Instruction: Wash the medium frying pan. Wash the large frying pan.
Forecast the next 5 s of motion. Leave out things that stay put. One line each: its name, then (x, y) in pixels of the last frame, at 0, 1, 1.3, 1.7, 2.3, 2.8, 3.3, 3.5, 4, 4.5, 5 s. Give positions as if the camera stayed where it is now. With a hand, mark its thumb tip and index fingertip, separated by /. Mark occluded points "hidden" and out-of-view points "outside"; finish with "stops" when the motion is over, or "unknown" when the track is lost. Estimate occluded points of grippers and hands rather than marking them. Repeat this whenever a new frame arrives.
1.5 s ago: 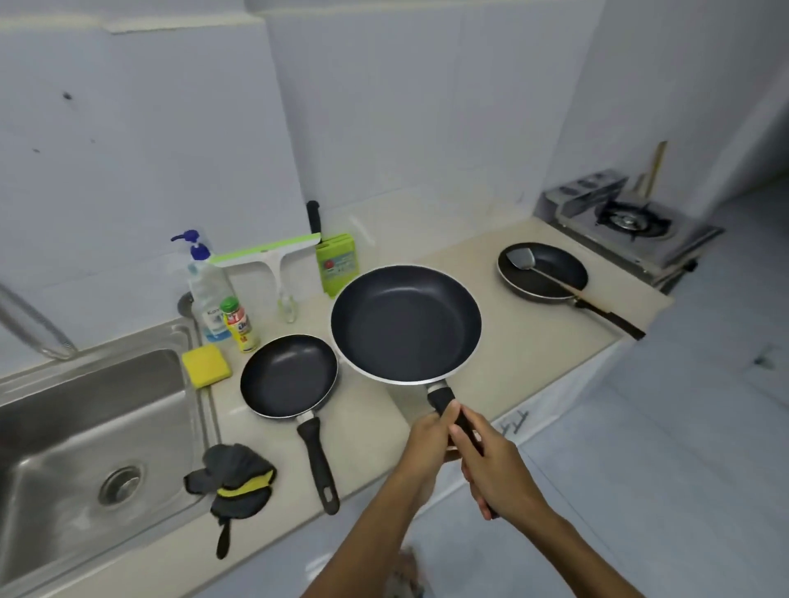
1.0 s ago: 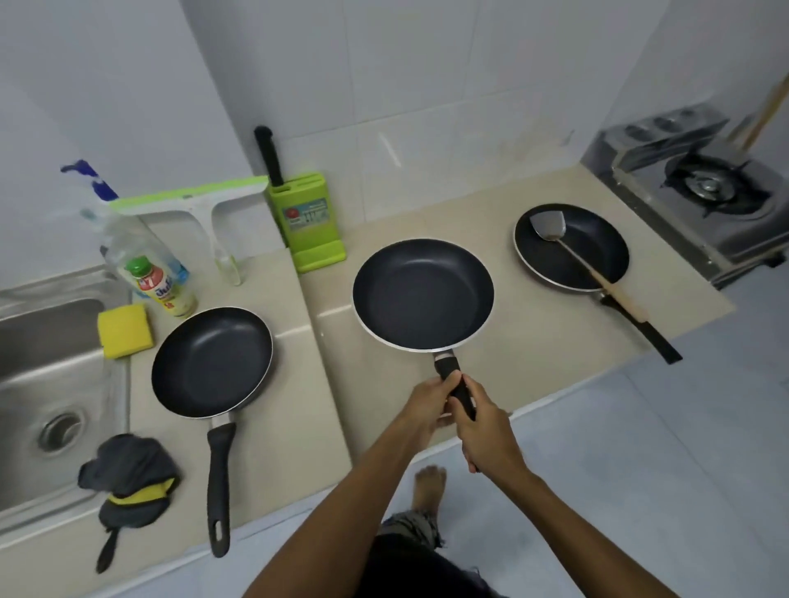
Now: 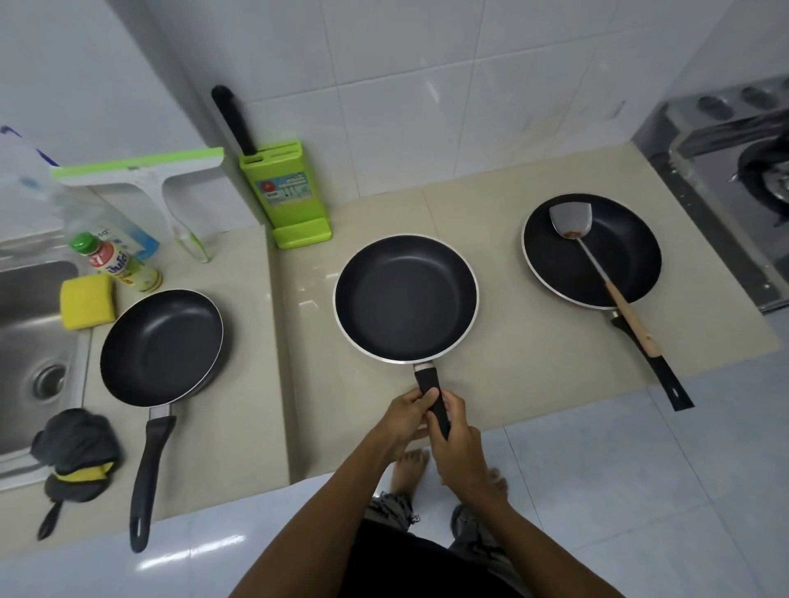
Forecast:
black frying pan with purple underside: (592, 252) (592, 252) (592, 252) (592, 252) (595, 250) (583, 230) (280, 291) (94, 393) outside outside outside
metal spatula with wooden handle: (603, 274) (603, 274) (603, 274) (603, 274) (600, 270) (600, 253) (306, 339) (119, 439) outside outside outside
left hand: (434, 389)/(445, 398) (426, 397)/(430, 414) (441, 392)/(420, 383) (608, 338)/(578, 329) (646, 326)/(648, 336) (648, 326)/(647, 332) (377, 447)/(388, 452) (208, 549)/(225, 532) outside outside outside
right hand: (430, 413)/(438, 391) (418, 420)/(428, 399) (455, 402)/(457, 391) (635, 332)/(638, 320) (674, 320)/(651, 350) (659, 337)/(632, 347) (390, 469)/(369, 487) (209, 592)/outside outside outside outside

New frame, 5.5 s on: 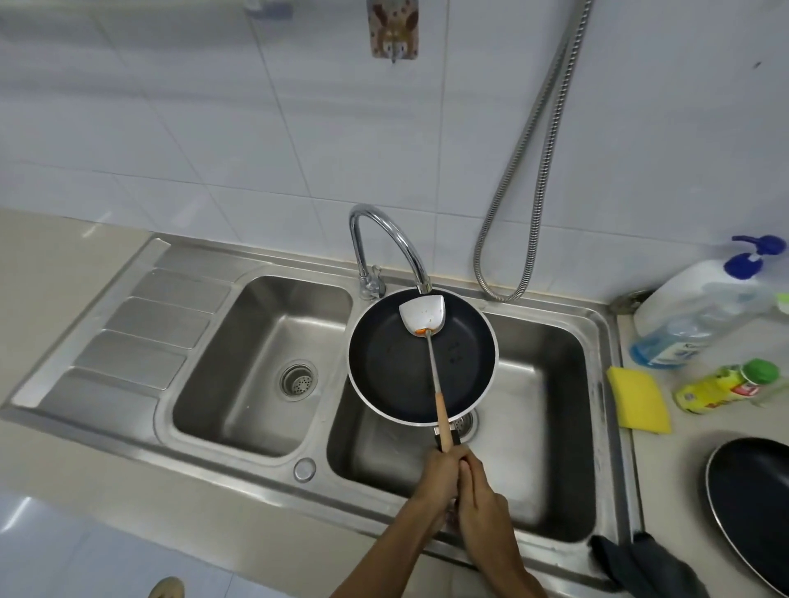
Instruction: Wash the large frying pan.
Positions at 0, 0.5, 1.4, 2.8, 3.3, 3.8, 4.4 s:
metal spatula with wooden handle: (435, 376) (432, 376) (525, 441) stops
left hand: (465, 451)/(466, 460) (434, 409)/(476, 437) (421, 407)/(459, 442) (446, 377)/(431, 410) (389, 295)/(386, 266) (387, 329)/(376, 297) (391, 315)/(371, 283)
right hand: (465, 464)/(453, 450) (440, 434)/(453, 447) (530, 498)/(538, 513) (449, 468)/(451, 486) (448, 467)/(454, 483) (449, 464)/(455, 484) (448, 471)/(455, 487)

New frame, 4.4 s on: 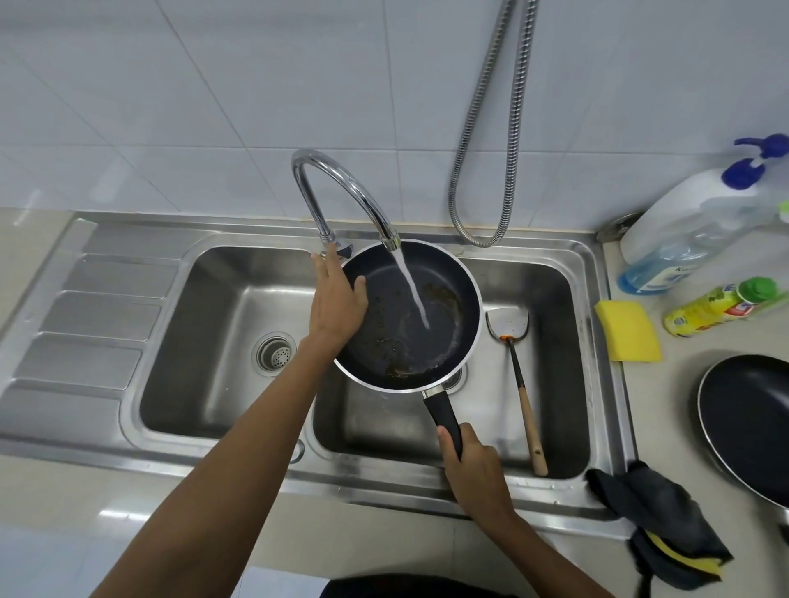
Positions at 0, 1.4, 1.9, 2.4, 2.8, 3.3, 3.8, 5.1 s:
yellow and green sponge: (629, 330) (629, 330) (620, 318) (481, 340) (402, 350) (428, 313) (390, 280) (355, 321)
left hand: (360, 277)/(332, 243) (465, 407)/(465, 421) (456, 398)/(452, 421) (451, 395)/(450, 420) (449, 402)/(453, 422) (451, 404)/(452, 422) (450, 404)/(455, 418) (449, 409)/(457, 428)
right hand: (441, 430)/(450, 444) (460, 427)/(454, 436) (614, 343)/(636, 332) (501, 371)/(491, 339) (418, 370)/(405, 350) (446, 338)/(429, 313) (406, 302)/(391, 280) (368, 342)/(358, 316)

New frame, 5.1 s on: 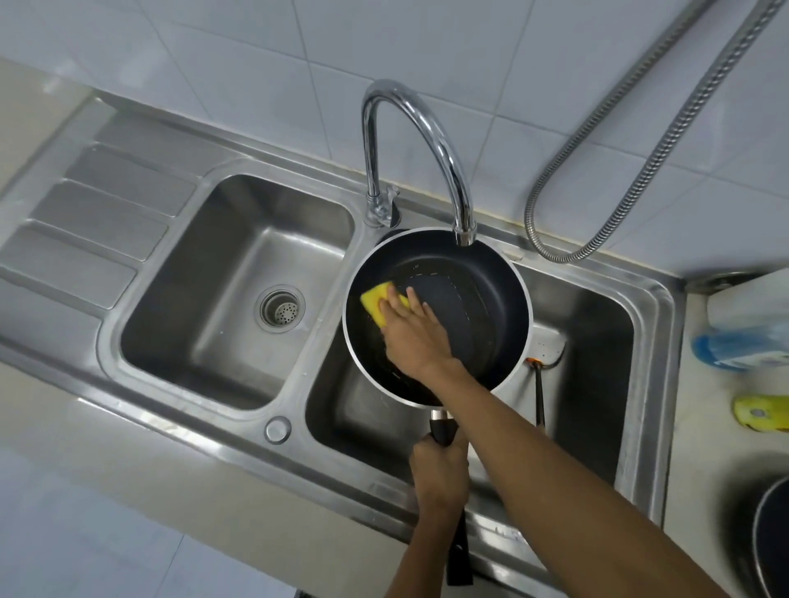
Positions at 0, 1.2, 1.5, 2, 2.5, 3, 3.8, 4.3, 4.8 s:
yellow and green sponge: (381, 303) (456, 344) (376, 311) (423, 360) (501, 390) (499, 434) (586, 394) (646, 366) (704, 397)
right hand: (389, 331)/(384, 299) (476, 379)/(458, 341) (391, 338)/(379, 311) (437, 382)/(432, 368) (517, 388)/(497, 340) (506, 411)/(496, 415) (468, 385)/(473, 386) (638, 370)/(654, 351) (598, 413)/(612, 394)

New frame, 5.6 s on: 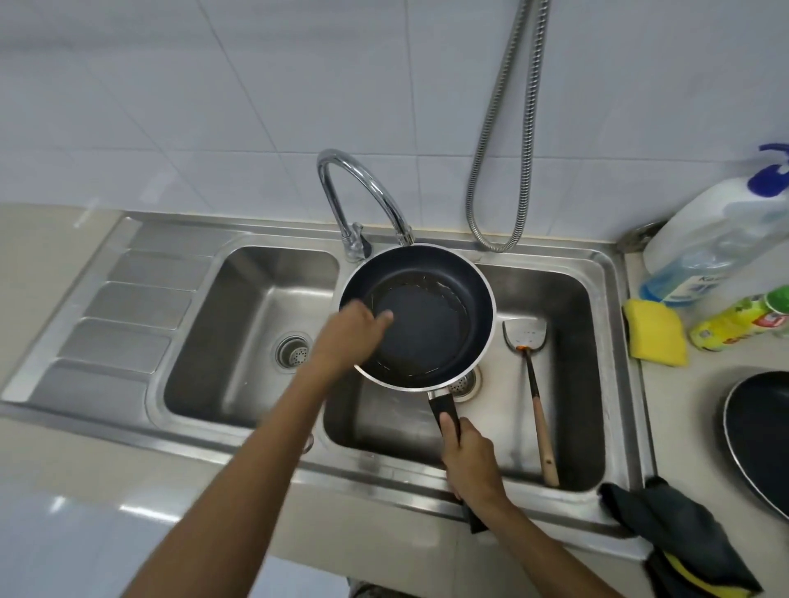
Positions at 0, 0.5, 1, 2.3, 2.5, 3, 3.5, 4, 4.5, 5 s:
black frying pan with purple underside: (417, 317) (415, 315) (420, 317) (442, 333) (443, 331) (424, 341) (468, 335) (465, 338) (462, 330) (457, 337)
left hand: (389, 312)/(371, 337) (371, 261)/(360, 223) (364, 313)/(346, 289) (497, 436)/(503, 455) (495, 436)/(502, 451) (475, 443)/(481, 454) (365, 317)/(364, 335) (346, 273)/(350, 268) (369, 248)/(374, 241) (482, 415)/(487, 421)
right hand: (443, 416)/(440, 436) (442, 412)/(445, 438) (442, 416)/(443, 439) (476, 460)/(476, 465) (473, 452)/(473, 461) (456, 454)/(451, 457) (498, 439)/(508, 452) (501, 445)/(512, 452) (503, 442)/(517, 434) (509, 455)/(520, 436)

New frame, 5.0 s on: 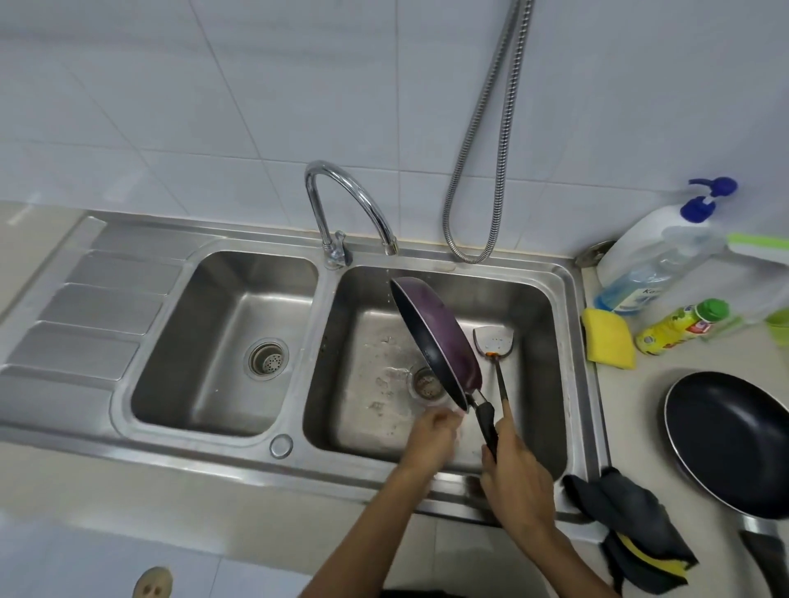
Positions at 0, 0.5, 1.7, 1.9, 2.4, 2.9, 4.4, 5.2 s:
black frying pan with purple underside: (435, 342) (435, 349) (432, 353) (472, 350) (494, 322) (504, 266) (508, 250) (554, 297)
dark grey and yellow cloth: (634, 526) (634, 526) (557, 426) (409, 406) (448, 381) (448, 324) (460, 331) (477, 237)
left hand: (458, 415)/(463, 420) (486, 436)/(506, 456) (437, 475)/(416, 488) (446, 498)/(434, 508) (453, 473)/(437, 483) (468, 423)/(453, 433) (453, 411)/(449, 418) (495, 448)/(474, 460)
right hand: (484, 451)/(493, 432) (487, 448)/(486, 461) (566, 461)/(563, 427) (421, 439)/(410, 400) (459, 426)/(448, 381) (448, 373)/(441, 324) (470, 368)/(453, 329) (492, 260)/(490, 224)

